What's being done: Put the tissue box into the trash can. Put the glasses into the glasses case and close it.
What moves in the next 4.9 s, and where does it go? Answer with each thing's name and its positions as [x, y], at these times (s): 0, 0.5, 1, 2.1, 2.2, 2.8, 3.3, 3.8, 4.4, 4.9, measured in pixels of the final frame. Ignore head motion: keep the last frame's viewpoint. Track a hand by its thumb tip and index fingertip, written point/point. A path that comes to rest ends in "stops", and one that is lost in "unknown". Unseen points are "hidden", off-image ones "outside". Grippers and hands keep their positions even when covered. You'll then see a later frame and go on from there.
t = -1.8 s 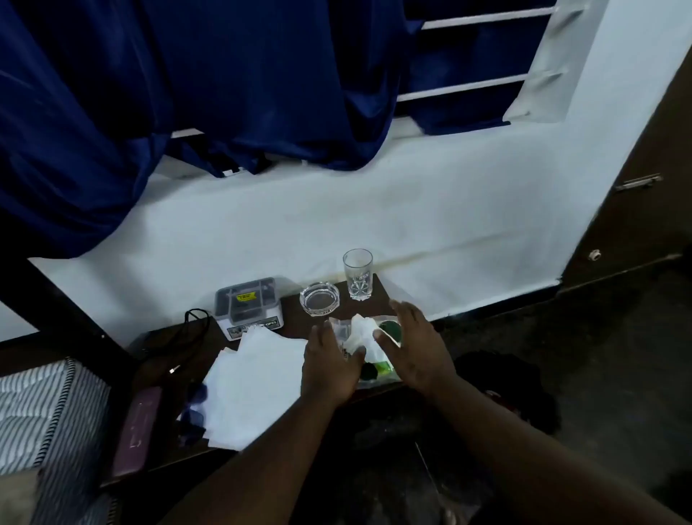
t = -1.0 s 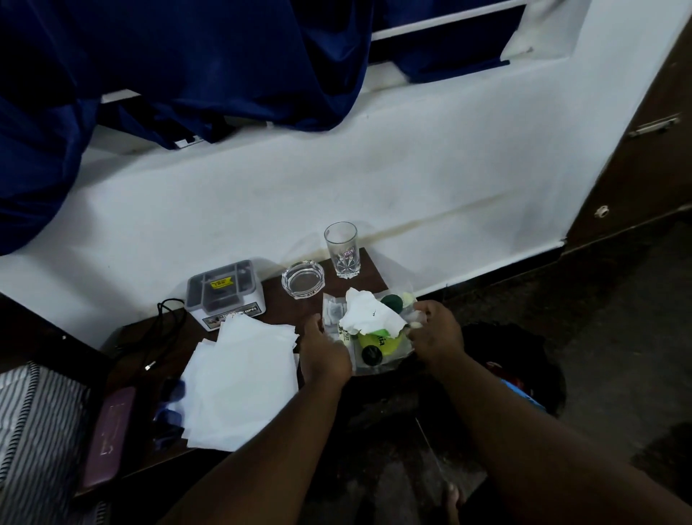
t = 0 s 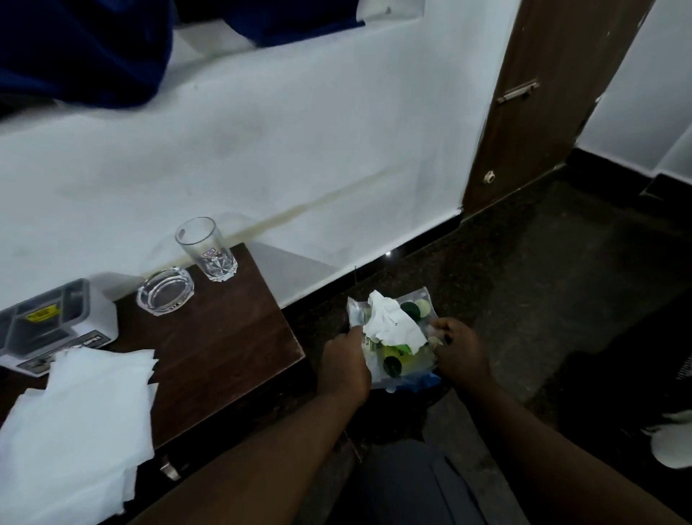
clear plastic tissue pack with green print and white tissue: [394, 337] [391, 352] [391, 354] hidden hidden hidden hidden hidden hidden hidden
left hand: [356, 349]/[365, 332] [367, 371]/[368, 357] [360, 383]/[360, 346] [94, 419]/[80, 349] [36, 440]/[27, 364] outside outside outside outside outside
right hand: [432, 344]/[431, 329] [425, 359]/[422, 340] [418, 363]/[422, 336] [109, 394]/[105, 329] [63, 409]/[53, 341] outside outside outside outside outside

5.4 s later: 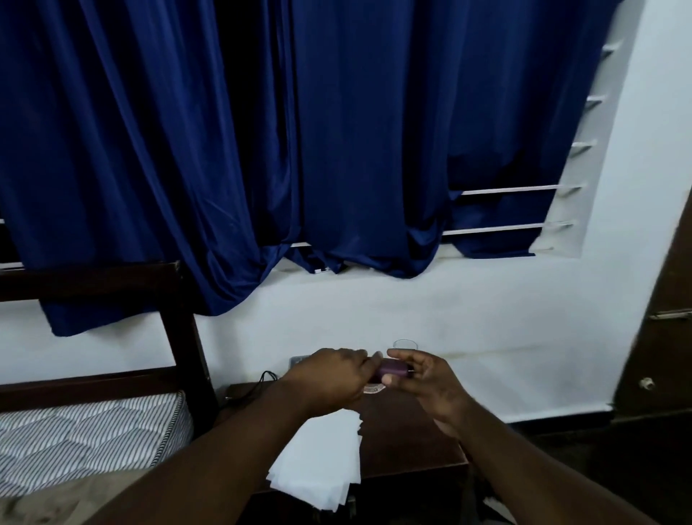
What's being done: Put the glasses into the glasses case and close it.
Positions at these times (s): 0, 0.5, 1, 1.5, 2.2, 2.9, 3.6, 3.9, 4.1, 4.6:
purple glasses case: [384, 370] [384, 350] [354, 343] [305, 357] [221, 414] [210, 436] [230, 402] [280, 368] [308, 343] [366, 301]
blue-framed glasses: [259, 456] [259, 456] [259, 456] [259, 456] [259, 456] [259, 456] [278, 407] [311, 366] [330, 340] [372, 305]
left hand: [362, 374]/[379, 345] [370, 350]/[376, 314] [312, 326]/[325, 329] [262, 354]/[276, 361] [169, 420]/[185, 424] [162, 436]/[174, 435] [185, 402]/[195, 403] [241, 365]/[254, 366] [277, 339]/[292, 342] [331, 287]/[345, 301]
right hand: [386, 387]/[389, 358] [403, 370]/[407, 334] [379, 367]/[379, 329] [323, 383]/[330, 337] [256, 412]/[258, 393] [251, 443]/[241, 450] [287, 398]/[280, 404] [319, 355]/[308, 358] [336, 329]/[326, 333] [375, 293]/[369, 293]

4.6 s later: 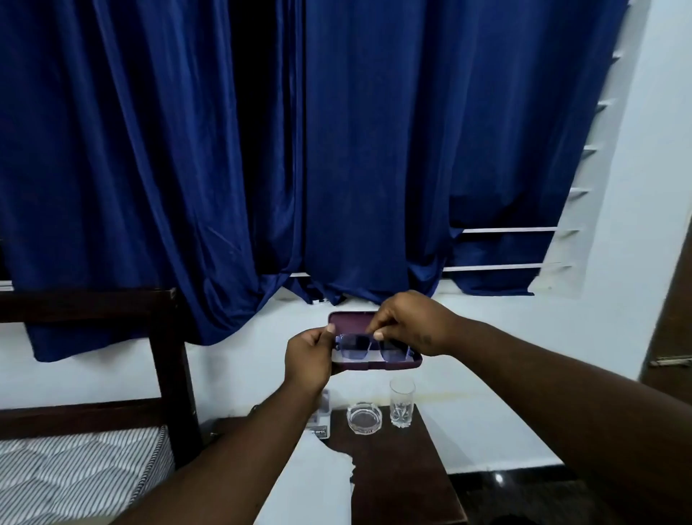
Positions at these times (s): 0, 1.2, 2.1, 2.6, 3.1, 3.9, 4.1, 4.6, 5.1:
purple glasses case: [365, 340] [357, 326] [353, 331] [356, 336] [352, 337] [310, 355] [293, 360] [236, 403] [200, 466]
blue-framed glasses: [373, 349] [357, 340] [357, 340] [357, 340] hidden hidden hidden hidden hidden
left hand: [330, 326]/[344, 341] [312, 318]/[326, 329] [314, 304]/[317, 323] [314, 328]/[320, 325] [308, 341]/[313, 326] [270, 358]/[270, 350] [253, 366]/[252, 358] [199, 420]/[197, 410] [182, 499]/[170, 500]
right hand: [377, 335]/[370, 334] [403, 352]/[400, 324] [396, 353]/[399, 325] [399, 347]/[400, 322] [395, 341]/[392, 323] [344, 341]/[341, 341] [326, 346]/[324, 345] [266, 384]/[267, 382] [221, 431]/[222, 432]

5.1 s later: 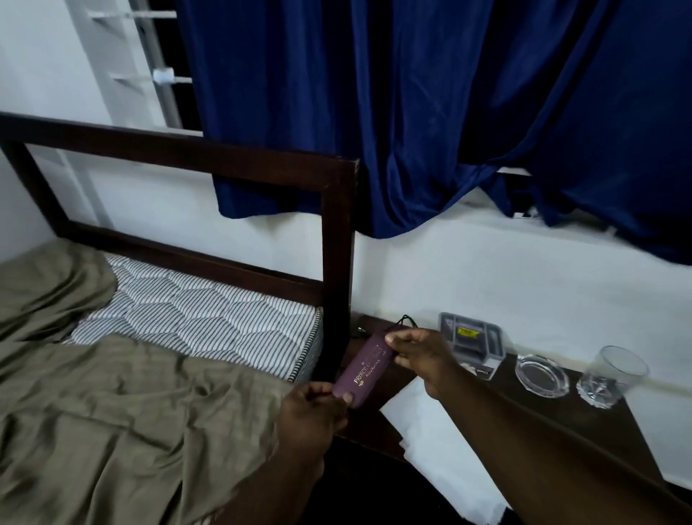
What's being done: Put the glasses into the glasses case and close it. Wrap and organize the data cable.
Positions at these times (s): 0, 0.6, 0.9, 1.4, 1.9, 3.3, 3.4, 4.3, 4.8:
purple glasses case: [364, 369] [351, 400] [352, 401] [355, 398] [355, 413] stops
black data cable: [402, 323] [402, 323] [402, 323] [402, 323] [398, 335] [411, 321] [413, 317] [467, 316] [652, 441]
left hand: [348, 398]/[336, 393] [344, 432]/[334, 432] [348, 433]/[336, 431] [354, 418]/[337, 413] [384, 355]/[380, 343] [399, 331]/[402, 328] [397, 330]/[402, 326] [497, 275]/[497, 280] outside
right hand: [388, 341]/[386, 341] [365, 367]/[364, 368] [364, 369]/[363, 369] [382, 361]/[382, 359] [405, 358]/[407, 345] [404, 335]/[400, 328] [404, 326]/[403, 320] [522, 281]/[510, 287] outside

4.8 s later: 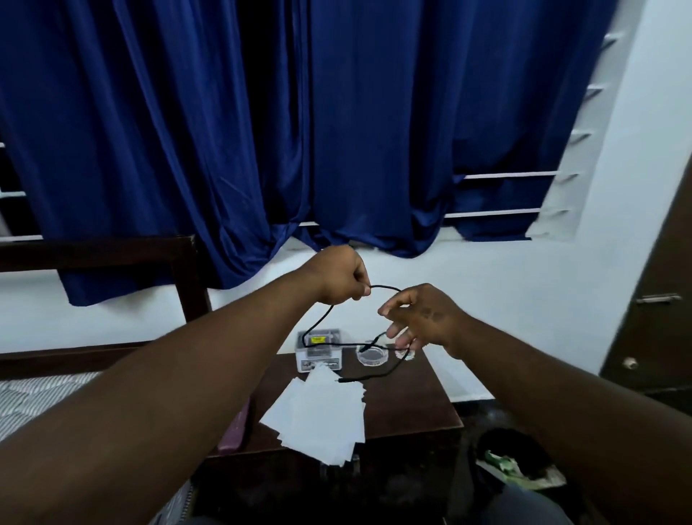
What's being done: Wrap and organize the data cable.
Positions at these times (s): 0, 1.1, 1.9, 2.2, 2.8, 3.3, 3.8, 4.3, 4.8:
black data cable: [364, 341] [412, 272] [410, 270] [409, 270] [402, 264] [401, 264] [403, 259] [405, 260] [397, 262]
left hand: [368, 289]/[366, 295] [409, 277]/[406, 284] [403, 275]/[404, 284] [399, 276]/[394, 282] [397, 269]/[391, 278] [398, 264]/[395, 274] [387, 262]/[391, 271] [388, 261]/[392, 271] [394, 261]/[393, 275]
right hand: [386, 311]/[384, 319] [418, 272]/[417, 274] [412, 274]/[408, 267] [424, 268]/[424, 270] [409, 268]/[404, 264] [406, 265]/[405, 272] [414, 260]/[415, 271] [419, 260]/[414, 264] [400, 265]/[394, 264]

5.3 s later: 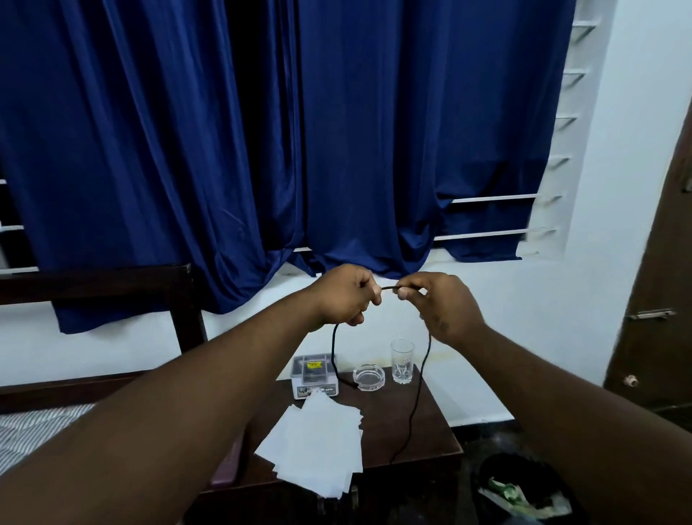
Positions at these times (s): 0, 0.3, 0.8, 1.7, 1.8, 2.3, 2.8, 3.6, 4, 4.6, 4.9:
black data cable: [388, 288] [386, 291] [388, 284] [393, 277] [395, 277] [378, 291] [360, 304] [380, 292] [391, 286] [356, 312] [360, 307]
left hand: [373, 287]/[377, 303] [381, 285]/[381, 304] [373, 283]/[376, 301] [379, 281]/[386, 297] [384, 280]/[391, 295] [380, 259]/[396, 267] [351, 261]/[366, 262] [380, 274]/[397, 285] [389, 258]/[404, 266] [359, 275]/[368, 293] [371, 286]/[378, 301]
right hand: [401, 288]/[398, 294] [390, 293]/[386, 295] [400, 285]/[399, 287] [407, 270]/[404, 277] [408, 269]/[405, 277] [398, 285]/[396, 296] [365, 318]/[359, 320] [384, 262]/[397, 264] [395, 279]/[385, 276] [364, 307]/[366, 323] [369, 285]/[390, 292]

